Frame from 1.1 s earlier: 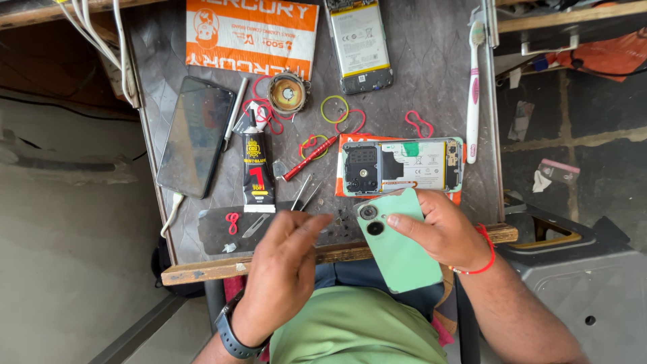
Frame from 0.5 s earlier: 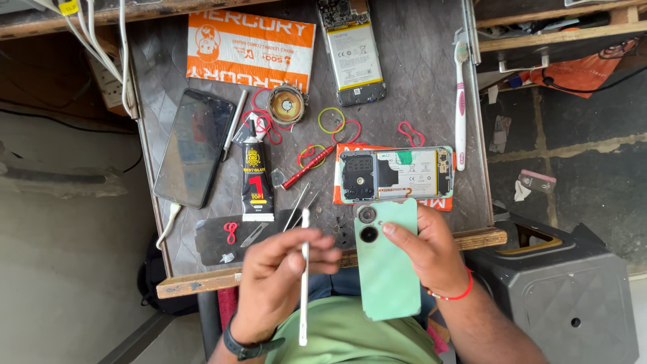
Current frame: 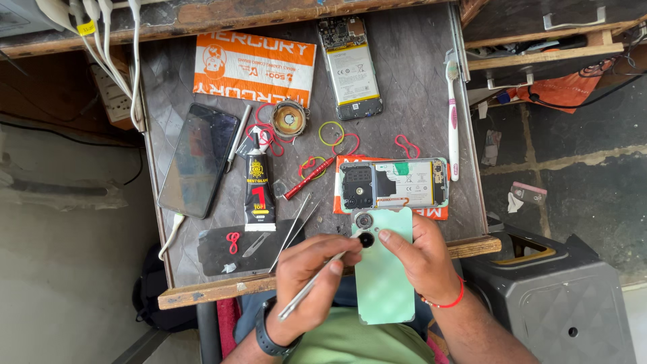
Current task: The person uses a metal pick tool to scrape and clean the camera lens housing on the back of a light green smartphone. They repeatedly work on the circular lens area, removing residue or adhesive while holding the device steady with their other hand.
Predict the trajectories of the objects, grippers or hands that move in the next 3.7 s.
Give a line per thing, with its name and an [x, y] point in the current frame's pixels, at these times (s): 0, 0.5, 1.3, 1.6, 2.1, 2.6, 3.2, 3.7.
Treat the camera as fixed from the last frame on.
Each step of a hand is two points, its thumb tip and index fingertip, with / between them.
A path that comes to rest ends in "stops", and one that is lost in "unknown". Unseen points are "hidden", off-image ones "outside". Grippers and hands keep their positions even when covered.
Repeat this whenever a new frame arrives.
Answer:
metal pick tool: [312, 282] [334, 279] [339, 290] [340, 287] [342, 289] [340, 292] [344, 294] [327, 283]
left hand: [337, 259]/[352, 244] [354, 249]/[359, 225] [354, 263]/[363, 235] [354, 259]/[361, 230] [353, 268]/[368, 239] [355, 269]/[364, 249] [359, 269]/[369, 254] [348, 260]/[343, 252]
right hand: [385, 235]/[372, 222] [382, 236]/[371, 228] [380, 239]/[368, 230] [379, 239]/[366, 228] [378, 238]/[366, 232] [376, 239]/[366, 231] [375, 238]/[366, 229] [379, 240]/[365, 236]

